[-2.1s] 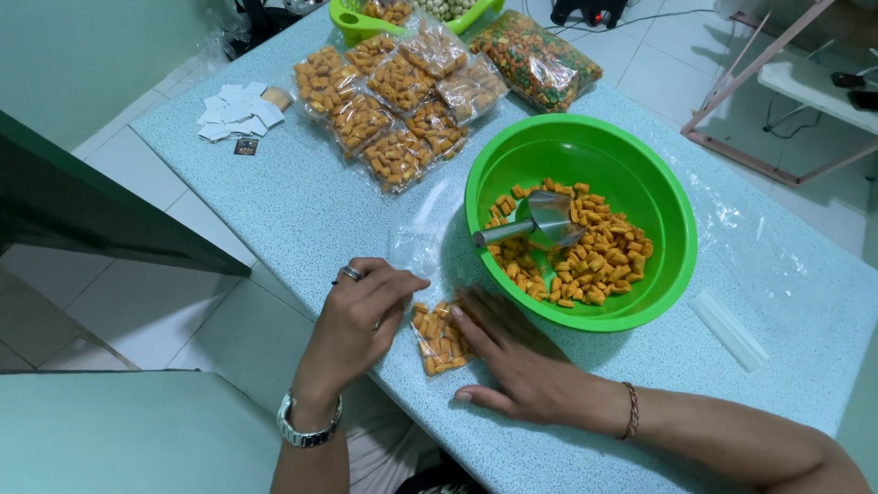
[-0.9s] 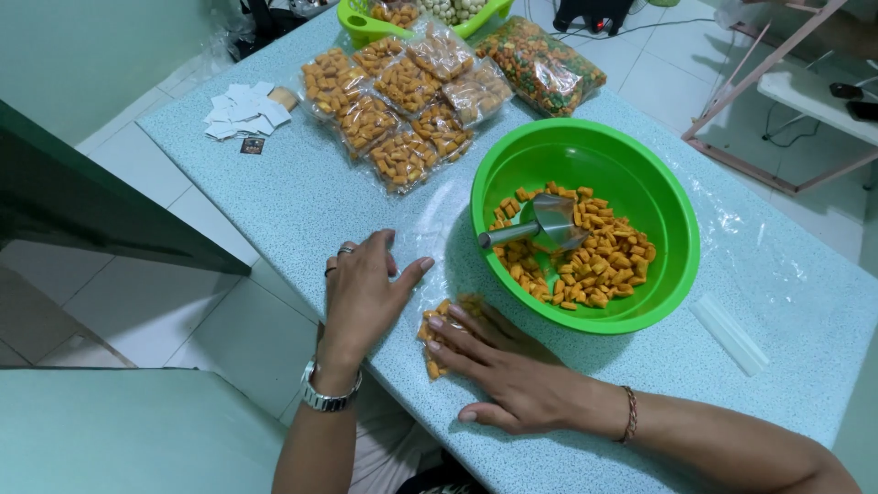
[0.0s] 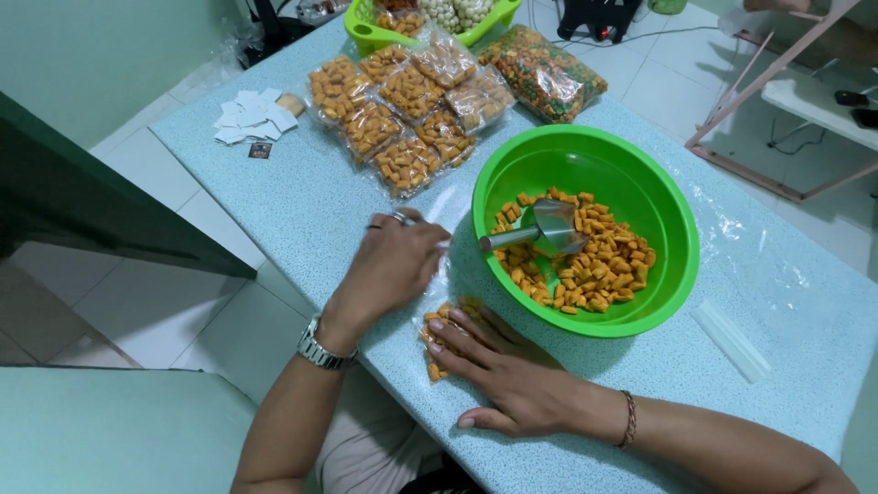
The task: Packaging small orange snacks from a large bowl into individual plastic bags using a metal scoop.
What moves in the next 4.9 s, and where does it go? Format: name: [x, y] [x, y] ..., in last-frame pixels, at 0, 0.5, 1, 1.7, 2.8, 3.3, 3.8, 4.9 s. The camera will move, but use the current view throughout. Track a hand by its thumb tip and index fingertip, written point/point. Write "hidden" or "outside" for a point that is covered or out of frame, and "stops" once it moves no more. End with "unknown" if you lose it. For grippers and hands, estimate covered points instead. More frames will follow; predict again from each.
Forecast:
left hand: [447, 252]/[449, 242] [455, 225]/[440, 226] [434, 163]/[422, 143] [373, 198]/[358, 180] [409, 310]/[428, 299] [424, 317]/[439, 301] [423, 310]/[442, 274] [405, 238]/[401, 244]
right hand: [457, 424]/[425, 345] [460, 423]/[428, 347] [461, 427]/[427, 348] [459, 425]/[426, 346] [455, 390]/[450, 308] [455, 379]/[451, 303] [456, 376]/[456, 294] [455, 393]/[440, 315]

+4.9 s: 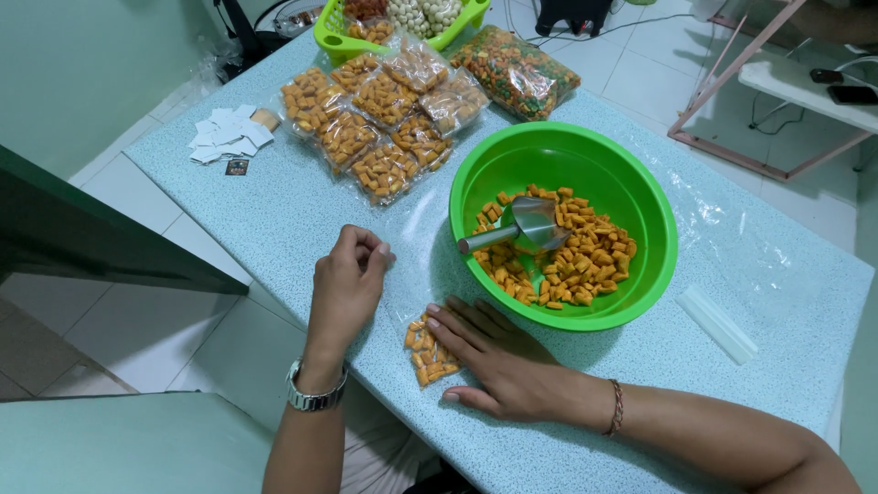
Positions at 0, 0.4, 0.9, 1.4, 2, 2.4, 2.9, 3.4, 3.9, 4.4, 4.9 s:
small clear bag of orange snacks: [431, 349] [439, 344] [442, 340] [446, 343] [444, 343] [450, 348] [450, 337] [442, 342] [449, 342] [455, 348] [467, 357]
left hand: [385, 245]/[382, 252] [411, 269]/[403, 233] [392, 304]/[430, 283] [427, 346]/[452, 345] [436, 405]/[456, 354] [447, 345]/[465, 318] [452, 364]/[465, 335] [431, 392]/[433, 325] [439, 392]/[436, 314] [442, 390]/[451, 331] [437, 394]/[457, 320]
right hand: [444, 397]/[426, 321] [454, 384]/[453, 298] [462, 370]/[466, 295] [506, 360]/[481, 323] [486, 385]/[479, 371] [485, 385]/[477, 373] [468, 367]/[466, 352] [471, 376]/[475, 330] [472, 379]/[477, 305] [477, 382]/[477, 303] [481, 394]/[474, 300]

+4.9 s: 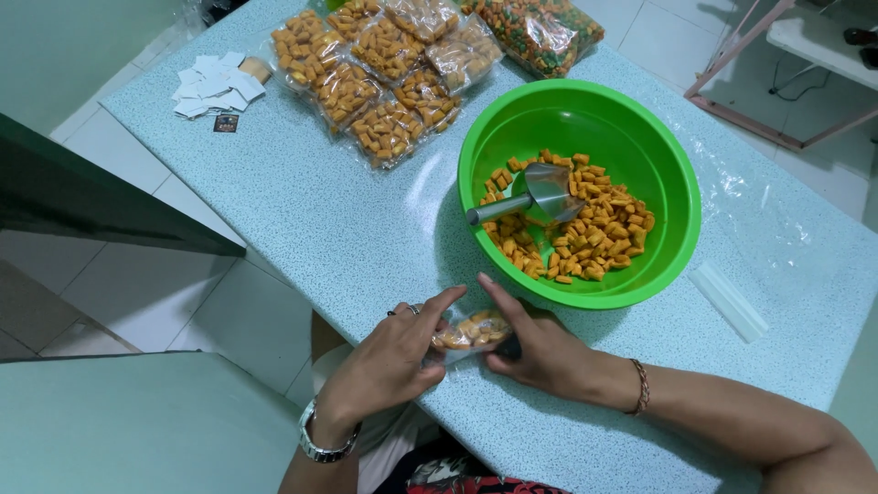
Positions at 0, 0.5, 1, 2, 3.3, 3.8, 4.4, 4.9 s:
small clear bag of orange snacks: [472, 331] [469, 323] [470, 368] [463, 361] [464, 355] [470, 362] stops
left hand: [441, 368]/[463, 293] [429, 356]/[442, 284] [432, 349]/[452, 321] [430, 332]/[442, 292] [435, 310]/[446, 303] [451, 361]/[463, 349] [442, 398]/[456, 363] [459, 382]/[474, 355]
right hand: [486, 368]/[482, 273] [494, 355]/[498, 285] [501, 355]/[469, 329] [485, 367]/[472, 290] [472, 343]/[471, 274] [491, 356]/[481, 342] [476, 395]/[469, 357] [482, 366]/[472, 344]

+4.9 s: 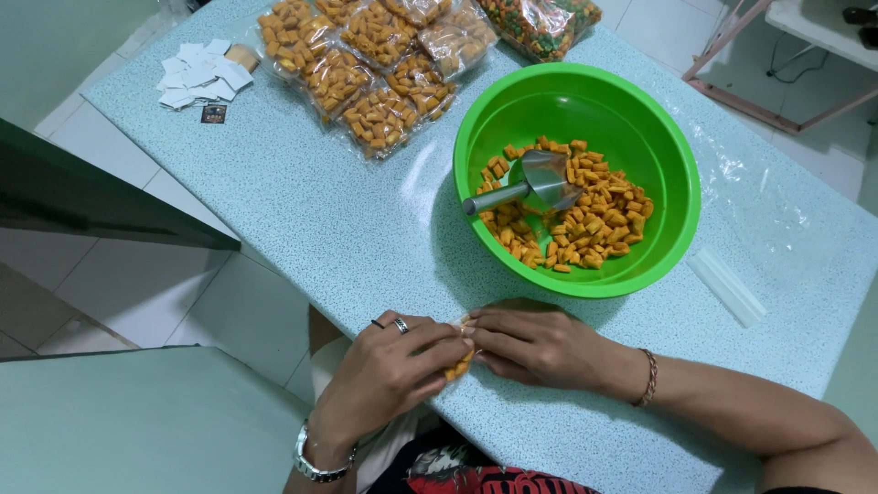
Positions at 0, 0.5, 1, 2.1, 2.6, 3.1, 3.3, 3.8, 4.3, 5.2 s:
small clear bag of orange snacks: [461, 355] [470, 341] [458, 347] [422, 47] [424, 72] [431, 71] [439, 67] [460, 70] [456, 66] [442, 58]
empty clear plastic bag: hidden hidden hidden hidden hidden hidden hidden [787, 158] [787, 158] [739, 149]
left hand: [457, 374]/[472, 347] [456, 335]/[462, 321] [451, 336]/[460, 325] [395, 49]/[387, 30] [403, 68]/[393, 63] [429, 106]/[422, 72] [436, 97]/[427, 64] [444, 89]/[444, 60] [440, 85]/[442, 64] [393, 91]/[425, 82]
right hand: [480, 358]/[469, 336] [482, 361]/[466, 319] [482, 333]/[459, 325] [484, 350]/[460, 336] [484, 353]/[460, 339] [485, 358]/[460, 342] [487, 377]/[466, 361] [747, 177]/[755, 161] [689, 153]/[710, 132] [696, 147]/[702, 146]

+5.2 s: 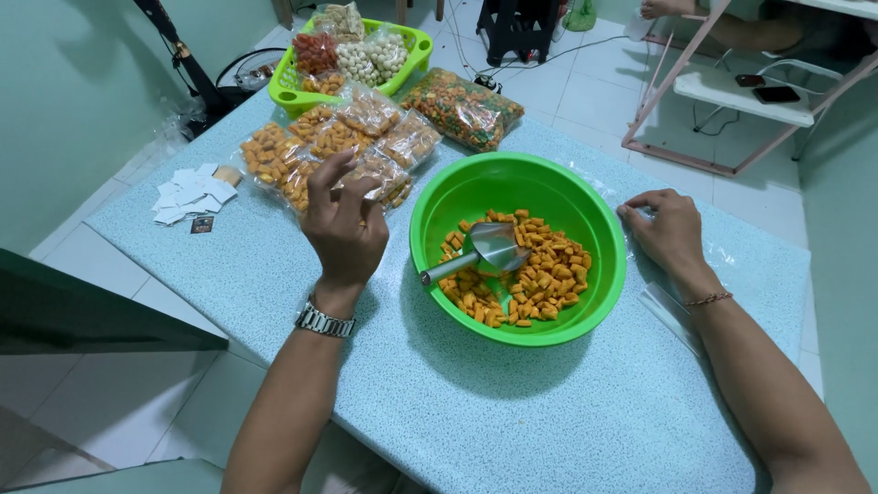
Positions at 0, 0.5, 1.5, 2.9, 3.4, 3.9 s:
empty clear plastic bag: [624, 213] [647, 201] [640, 414] [512, 425] [498, 423] [496, 429]
left hand: [352, 197]/[376, 189] [361, 191]/[373, 178] [489, 334]/[511, 338] [479, 415]/[484, 398] unknown
right hand: [621, 206]/[626, 204] [675, 172]/[683, 161] [641, 404]/[557, 385] [507, 419]/[507, 414] [532, 432]/[516, 439] [527, 447]/[502, 450]

